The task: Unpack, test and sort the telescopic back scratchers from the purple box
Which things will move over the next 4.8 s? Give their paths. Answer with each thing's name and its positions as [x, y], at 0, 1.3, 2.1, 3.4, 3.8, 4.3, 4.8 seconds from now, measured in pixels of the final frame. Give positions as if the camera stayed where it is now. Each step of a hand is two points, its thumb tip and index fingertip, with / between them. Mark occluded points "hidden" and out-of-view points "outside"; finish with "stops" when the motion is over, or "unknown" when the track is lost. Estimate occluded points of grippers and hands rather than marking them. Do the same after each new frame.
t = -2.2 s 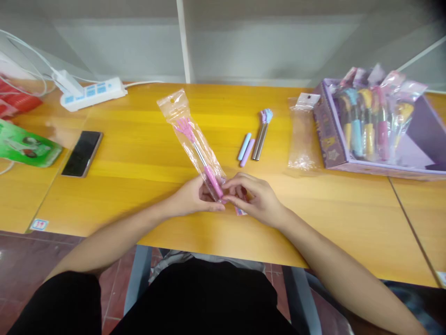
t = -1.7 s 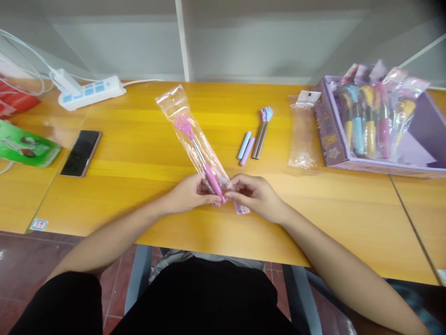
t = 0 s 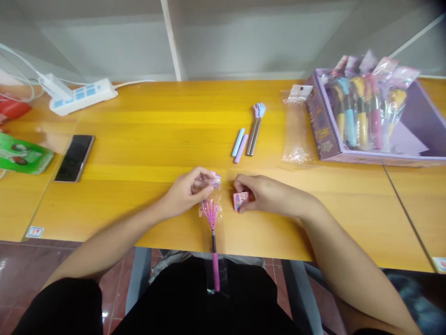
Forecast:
small pink label card: [240, 200] [227, 169] [223, 174] [219, 185] stops
left hand: [214, 189]/[212, 181] [214, 189]/[215, 171] [215, 203]/[218, 178] [213, 203]/[220, 172] [213, 202]/[220, 171] [213, 202]/[219, 171] [215, 198]/[219, 170]
right hand: [240, 207]/[244, 196] [236, 174]/[228, 159] [233, 177]/[224, 171] [233, 187]/[223, 186] [234, 183]/[225, 179] [235, 180]/[228, 178] [228, 184]/[229, 176]

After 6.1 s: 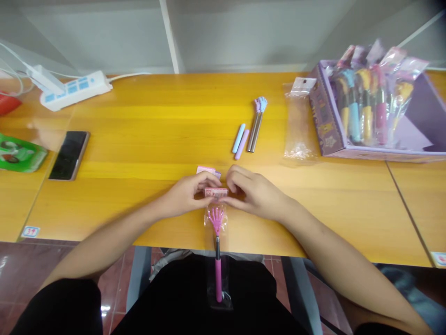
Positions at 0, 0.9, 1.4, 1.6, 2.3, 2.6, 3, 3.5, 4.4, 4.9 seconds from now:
pink back scratcher in clear bag: [217, 246] [220, 248] [216, 252] [221, 225] [335, 121] [379, 81] [387, 94] stops
small pink label card: [216, 193] [221, 199] [210, 204] [194, 175] [328, 70] [370, 37] [381, 34] stops
blue telescopic back scratcher: [259, 125] [259, 125] [259, 125] [259, 125] [259, 125] [259, 125] [259, 125] [281, 100] [239, 126] [238, 128]
left hand: [219, 202]/[220, 189] [219, 211]/[221, 194] [216, 226]/[222, 204] [208, 196]/[208, 176] [199, 170]/[200, 164] [202, 173]/[204, 168] [201, 174]/[202, 170] [203, 173]/[203, 170] [204, 175]/[203, 170] [206, 176]/[203, 174]
right hand: [220, 201]/[235, 195] [229, 209]/[226, 199] [232, 250]/[223, 238] [230, 257]/[226, 237] unknown

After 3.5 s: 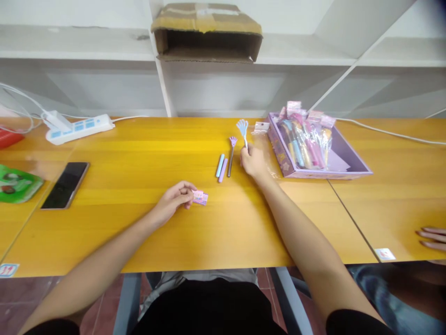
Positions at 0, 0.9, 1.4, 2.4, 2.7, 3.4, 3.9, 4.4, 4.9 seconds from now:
blue telescopic back scratcher: [246, 141] [219, 158] [220, 159] [201, 193] [211, 196] [239, 179] [240, 179] [235, 176] [232, 177]
light blue handle grip: [220, 165] [220, 165] [219, 170] [199, 190] [200, 196] [202, 192] [203, 193] [199, 189] [197, 188]
purple handle grip: [223, 169] [223, 169] [221, 177] [225, 177] stops
left hand: [195, 195]/[195, 192] [196, 196]/[194, 193] [197, 197]/[194, 196] [198, 198]/[195, 190] [203, 205]/[202, 199] [200, 196]/[196, 196] [199, 196]/[196, 196] [198, 195]/[194, 191] [193, 191]/[194, 190]
right hand: [242, 149]/[240, 154] [223, 165]/[216, 161] [224, 166]/[221, 162] [205, 190]/[201, 189] [216, 196]/[209, 196] [244, 172]/[239, 178] [245, 173]/[241, 178] [243, 172]/[241, 178] [242, 177]/[237, 176]

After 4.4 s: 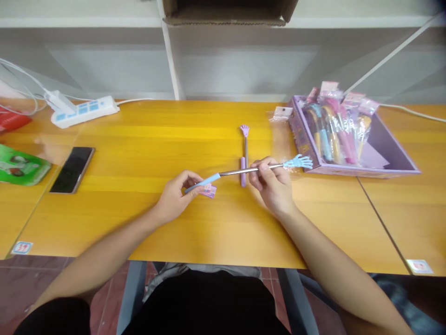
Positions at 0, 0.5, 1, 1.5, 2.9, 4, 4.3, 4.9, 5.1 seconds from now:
blue telescopic back scratcher: [255, 169] [254, 170] [256, 172] [254, 175] [238, 177] [221, 186] [220, 186] [225, 219] [226, 223]
light blue handle grip: [207, 181] [206, 181] [206, 182] [208, 185] [211, 189] [205, 195] [200, 195] hidden hidden
left hand: [205, 187]/[201, 183] [200, 183]/[201, 181] [201, 184]/[200, 181] [205, 190]/[201, 189] [206, 194]/[214, 194] [210, 197]/[212, 200] [208, 197]/[214, 197] [215, 225]/[211, 220] [212, 228]/[207, 221]
right hand: [260, 164]/[256, 171] [259, 170]/[252, 169] [255, 171]/[252, 171] [248, 171]/[254, 181] [255, 163]/[240, 170] [228, 176]/[222, 190] [234, 188]/[236, 165] [241, 215]/[235, 205] [246, 219]/[238, 207]

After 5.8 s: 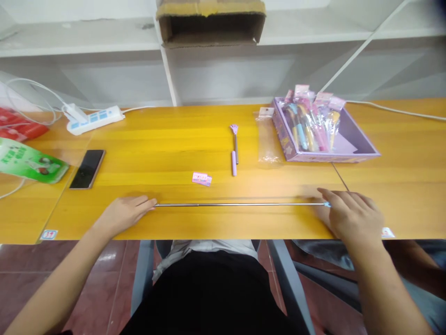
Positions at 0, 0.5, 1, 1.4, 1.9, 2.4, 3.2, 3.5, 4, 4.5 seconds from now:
blue telescopic back scratcher: [240, 205] [243, 207] [237, 210] [227, 207] [216, 213] [217, 213] [249, 209] [247, 210] [246, 210] [229, 212]
light blue handle grip: hidden [154, 207] [184, 214] [203, 213] hidden hidden hidden [158, 215] hidden hidden
left hand: [152, 206]/[156, 203] [152, 210]/[155, 205] [174, 216]/[181, 211] [198, 216]/[204, 211] [199, 215]/[204, 208] [202, 216]/[203, 214] [162, 216]/[165, 211] [163, 217]/[163, 212] [162, 215]/[159, 213] [187, 222]/[186, 218]
right hand: [320, 200]/[317, 191] [333, 208]/[330, 206] unknown

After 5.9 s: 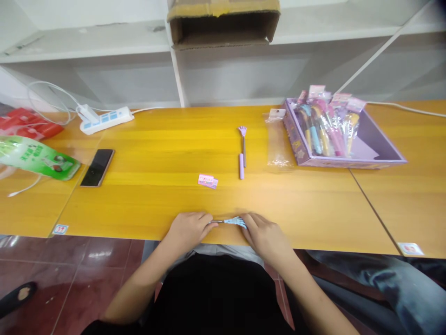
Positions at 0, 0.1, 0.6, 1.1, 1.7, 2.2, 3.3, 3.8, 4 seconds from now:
blue telescopic back scratcher: [224, 221] [225, 222] [247, 222] [249, 219] [247, 218] [234, 215] [207, 153] stops
light blue handle grip: hidden hidden hidden [155, 220] [154, 223] [180, 225] [198, 167] stops
empty clear plastic bag: [277, 139] [277, 139] [277, 139] [277, 139] [277, 139] [277, 139] [277, 139] [275, 139] [285, 101]
left hand: [216, 224]/[207, 226] [215, 225]/[206, 226] [168, 226]/[161, 229] [164, 224]/[160, 227] [164, 224]/[161, 227] [189, 225]/[185, 228] [202, 168]/[198, 162] [206, 171]/[203, 167] [207, 172]/[207, 171]
right hand: [243, 223]/[241, 222] [245, 224]/[242, 223] [334, 222]/[328, 216] [345, 219]/[340, 220] [345, 220]/[341, 224] [288, 215]/[288, 214] [274, 151]/[287, 150] [277, 150]/[283, 147] [271, 142]/[278, 135]

